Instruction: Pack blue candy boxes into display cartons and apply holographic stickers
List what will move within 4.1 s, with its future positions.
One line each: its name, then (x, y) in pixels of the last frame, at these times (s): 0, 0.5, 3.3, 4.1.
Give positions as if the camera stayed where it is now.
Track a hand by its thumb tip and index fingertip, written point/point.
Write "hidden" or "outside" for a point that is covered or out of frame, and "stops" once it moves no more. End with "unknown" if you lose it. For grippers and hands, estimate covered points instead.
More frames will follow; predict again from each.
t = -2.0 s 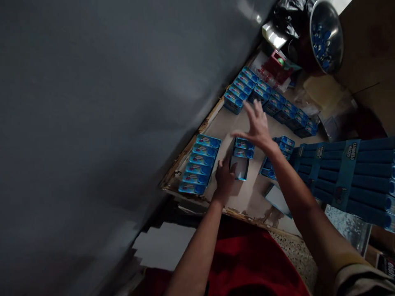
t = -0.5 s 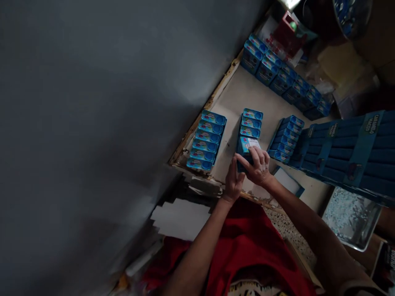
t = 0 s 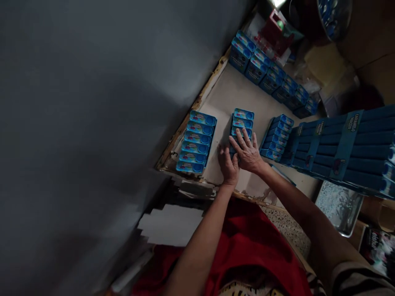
blue display carton: (281, 175) (281, 175) hidden (220, 134)
right hand: (238, 158)/(230, 141) (238, 109)/(244, 121) unknown

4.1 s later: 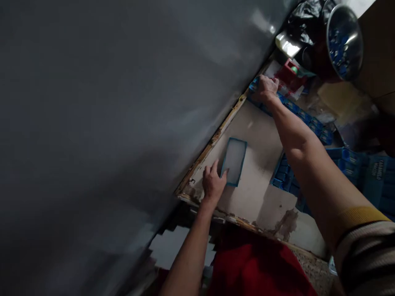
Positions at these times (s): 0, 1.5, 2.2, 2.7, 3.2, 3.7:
pair of blue candy boxes: (256, 89) (233, 143) stops
pair of blue candy boxes: hidden (259, 114) (233, 157) (236, 161) stops
pair of blue candy boxes: (287, 116) (287, 116) (287, 116) (284, 113) (257, 134) (239, 179)
left hand: (226, 168)/(217, 159) (206, 183)/(204, 176) (217, 173)/(216, 164) (217, 174)/(215, 166) (217, 172)/(215, 164) (234, 191)/(230, 177)
right hand: (250, 88)/(258, 80) (259, 135)/(255, 111) (238, 169)/(229, 154) (284, 120)/(289, 101) (260, 145)/(247, 118) (242, 185)/(233, 173)

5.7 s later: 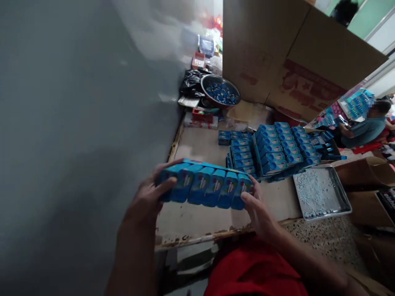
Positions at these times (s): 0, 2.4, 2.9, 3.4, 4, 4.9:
blue display carton: (207, 174) (235, 161) stops
pair of blue candy boxes: (176, 183) (242, 137) (242, 137) (242, 137) hidden hidden
pair of blue candy boxes: (207, 186) (244, 153) (244, 153) (244, 153) hidden hidden
pair of blue candy boxes: (235, 191) (246, 172) (246, 172) (246, 172) hidden hidden
blue display carton: hidden (278, 103) (191, 129) (196, 160) (200, 155) (206, 155)
pair of blue candy boxes: (225, 137) (225, 137) (225, 137) (225, 137) (197, 134) (192, 142)
left hand: (180, 175)/(183, 161) (204, 193)/(201, 191) (185, 136)/(169, 125) (195, 171)/(189, 174) (197, 165)/(197, 168) (203, 165)/(206, 169)
right hand: (241, 195)/(245, 176) (286, 100)/(279, 95) (204, 121)/(180, 113) (223, 134)/(219, 121) (202, 140)/(197, 127) (201, 147)/(192, 138)

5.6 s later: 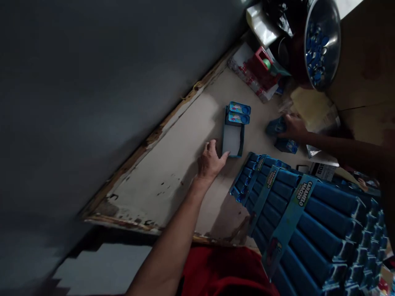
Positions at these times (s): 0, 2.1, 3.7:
pair of blue candy boxes: (276, 127) (237, 130) (237, 130)
pair of blue candy boxes: (286, 145) (254, 149) (239, 144)
left hand: (227, 153)/(217, 142) (229, 154)/(223, 140) (229, 151)/(229, 145)
right hand: (279, 135)/(281, 121) (262, 162)/(260, 138) (239, 155)/(236, 140)

